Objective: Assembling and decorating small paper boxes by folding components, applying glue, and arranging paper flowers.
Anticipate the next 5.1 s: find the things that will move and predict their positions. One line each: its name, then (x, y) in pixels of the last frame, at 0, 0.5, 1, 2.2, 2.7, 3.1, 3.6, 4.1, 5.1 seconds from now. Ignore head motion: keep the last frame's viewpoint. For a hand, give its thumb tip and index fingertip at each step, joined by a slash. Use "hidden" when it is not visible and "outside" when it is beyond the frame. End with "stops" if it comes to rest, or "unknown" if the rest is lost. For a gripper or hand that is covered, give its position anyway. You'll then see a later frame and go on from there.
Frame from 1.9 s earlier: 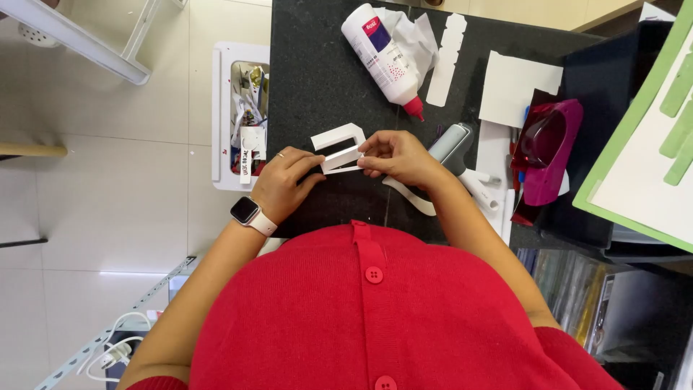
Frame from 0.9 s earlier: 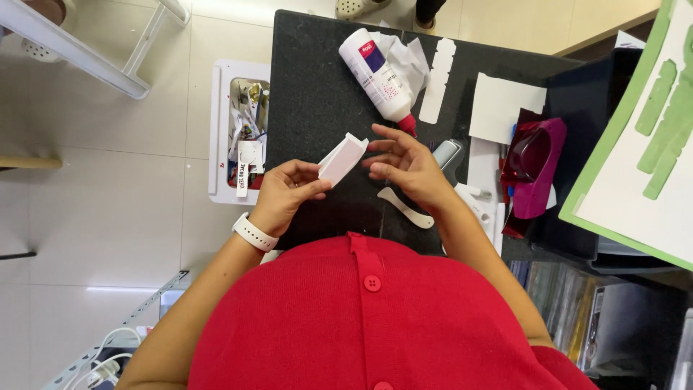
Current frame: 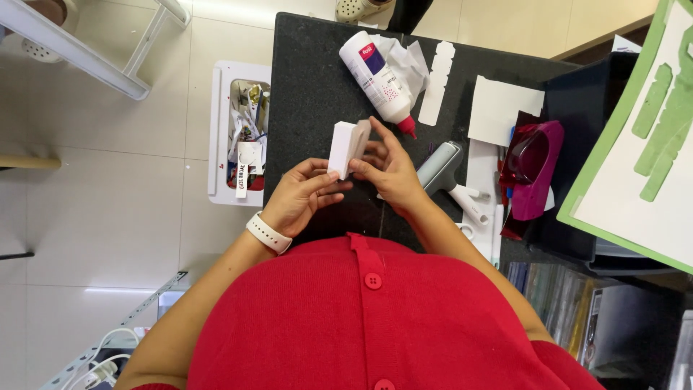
white U-shaped paper box piece: (355, 146) (354, 142) (356, 137) (359, 139) (360, 137) (364, 138) (363, 133) (357, 138) (344, 154)
short folded white paper strip: (340, 152) (336, 149) (336, 144) (336, 143) (338, 141) (343, 144) (342, 136) (336, 144) (340, 162)
right hand: (349, 162)/(372, 118) (354, 157)/(359, 142) (358, 150)/(364, 139) (354, 152)/(364, 141) (360, 147)/(369, 141) (346, 162)/(362, 131) (344, 163)/(367, 119) (348, 176)/(362, 122) (353, 143)/(350, 130)

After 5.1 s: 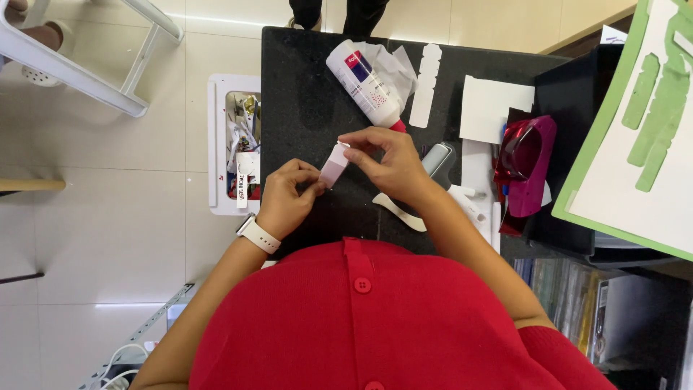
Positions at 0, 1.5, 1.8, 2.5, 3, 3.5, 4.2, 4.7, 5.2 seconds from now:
white U-shaped paper box piece: (336, 163) (326, 153) stops
short folded white paper strip: (332, 170) (331, 176) (331, 186) (333, 182) (331, 184) (330, 176) (330, 176) (331, 173) (335, 170)
left hand: (325, 183)/(325, 180) (315, 194)/(319, 171) (308, 195)/(299, 154) (305, 174)/(316, 171) (305, 175)/(318, 166) (312, 188)/(318, 171) (318, 186)/(321, 171) stops
right hand: (343, 151)/(340, 138) (355, 165)/(345, 158) (359, 179)/(345, 158) (353, 193)/(347, 189) (351, 186)/(351, 190) (348, 169)/(348, 169) (347, 171)/(346, 167) (346, 168)/(344, 160) (352, 167)/(355, 141)

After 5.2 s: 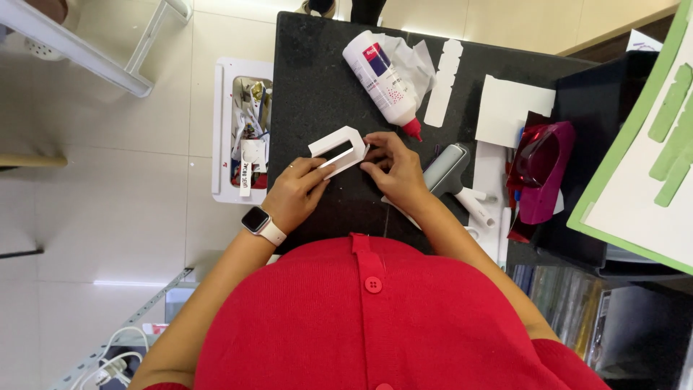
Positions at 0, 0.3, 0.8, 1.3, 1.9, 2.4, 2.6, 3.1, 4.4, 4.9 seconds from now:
left hand: (327, 179)/(335, 167) (327, 178)/(328, 167) (331, 178)/(327, 162) (332, 180)/(332, 163) (327, 181)/(325, 160) (325, 181)/(323, 157) (326, 181)/(324, 156) (330, 179)/(328, 163) stops
right hand: (363, 163)/(368, 137) (360, 162)/(367, 131) (354, 160)/(362, 134) (353, 162)/(361, 135) (385, 150)/(374, 135) (389, 161)/(363, 150) (389, 161)/(362, 145) (383, 162)/(361, 148) (367, 159)/(370, 132) (365, 171)/(355, 139)

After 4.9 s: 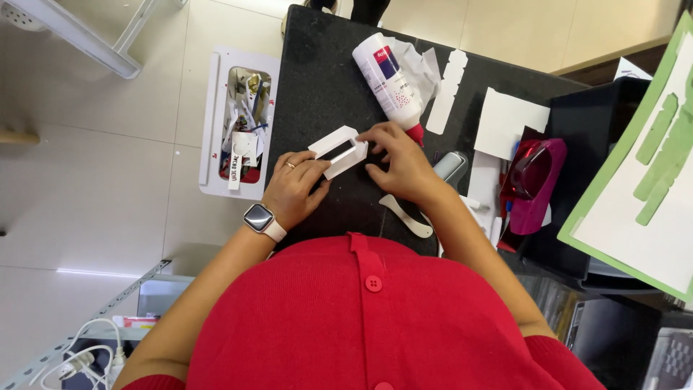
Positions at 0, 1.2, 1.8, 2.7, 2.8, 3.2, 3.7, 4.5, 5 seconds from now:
white U-shaped paper box piece: (339, 151) (337, 152) (322, 174) (173, 184) (115, 202) (8, 306) (8, 319) (7, 329) outside
short folded white paper strip: (345, 166) (337, 172) (317, 190) (179, 196) (126, 209) (23, 299) (22, 312) (18, 325) (1, 298)
left hand: (328, 179)/(332, 163) (320, 177)/(323, 163) (290, 195)/(301, 178) (167, 212)/(148, 193) (122, 228)/(93, 219) (49, 308)/(9, 330) (46, 316)/(16, 339) (33, 326)/(7, 348) (19, 302)/outside
right hand: (366, 171)/(358, 138) (350, 183)/(343, 167) (317, 203)/(319, 148) (297, 196)/(298, 150) (306, 187)/(305, 150) (312, 182)/(307, 156) (313, 184)/(307, 162) (313, 184)/(306, 168) (314, 184)/(306, 174)

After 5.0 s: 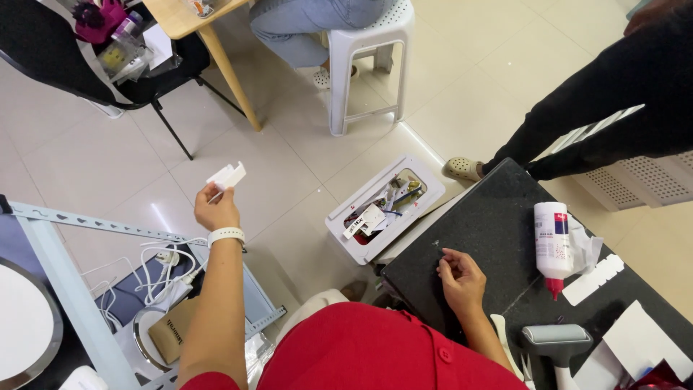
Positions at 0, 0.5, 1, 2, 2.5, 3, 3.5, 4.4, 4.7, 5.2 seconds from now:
white U-shaped paper box piece: (227, 177) (245, 147) (341, 155) (474, 269) (476, 268) (477, 268) (476, 269) (474, 271) (468, 273) (467, 273)
short folded white paper strip: (232, 180) (250, 152) (342, 162) (464, 259) (465, 259) (465, 260) (465, 261) (463, 264) (457, 267) (457, 267)
left hand: (234, 189)/(214, 183) (253, 163)/(233, 156) (332, 171)/(319, 156) (462, 247)/(480, 250) (452, 263)/(489, 243) (453, 279)/(489, 250) (455, 281)/(490, 250) (451, 285)/(487, 250) (441, 288)/(483, 252) (441, 290)/(482, 254)
right hand: (445, 261)/(446, 250) (446, 263)/(446, 252) (445, 261)/(445, 253) (462, 293)/(488, 275) (462, 286)/(482, 277) (462, 286)/(481, 276) (461, 287)/(480, 275) (477, 297)/(487, 278) (469, 303)/(477, 283) (465, 301)/(477, 283)

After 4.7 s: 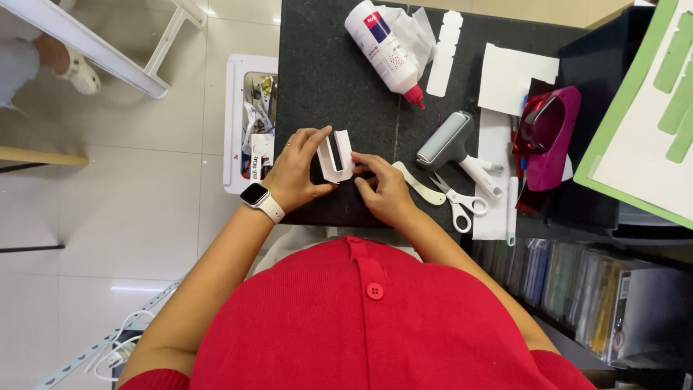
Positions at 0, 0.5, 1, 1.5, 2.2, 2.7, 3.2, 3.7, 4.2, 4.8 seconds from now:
left hand: (329, 187)/(330, 126) (330, 189)/(330, 129) (333, 185)/(328, 129) (335, 185)/(339, 136) (334, 185)/(343, 139) (332, 185)/(343, 138) (333, 184)/(343, 137) (333, 183)/(342, 136) (335, 184)/(341, 136) (332, 188)/(336, 144)
right hand: (359, 179)/(352, 156) (355, 179)/(351, 155) (358, 172)/(350, 153) (364, 167)/(353, 150) (351, 175)/(341, 168) (356, 181)/(337, 171) (359, 184)/(338, 172) (359, 182)/(335, 172) (368, 175)/(361, 143) (365, 183)/(362, 152)

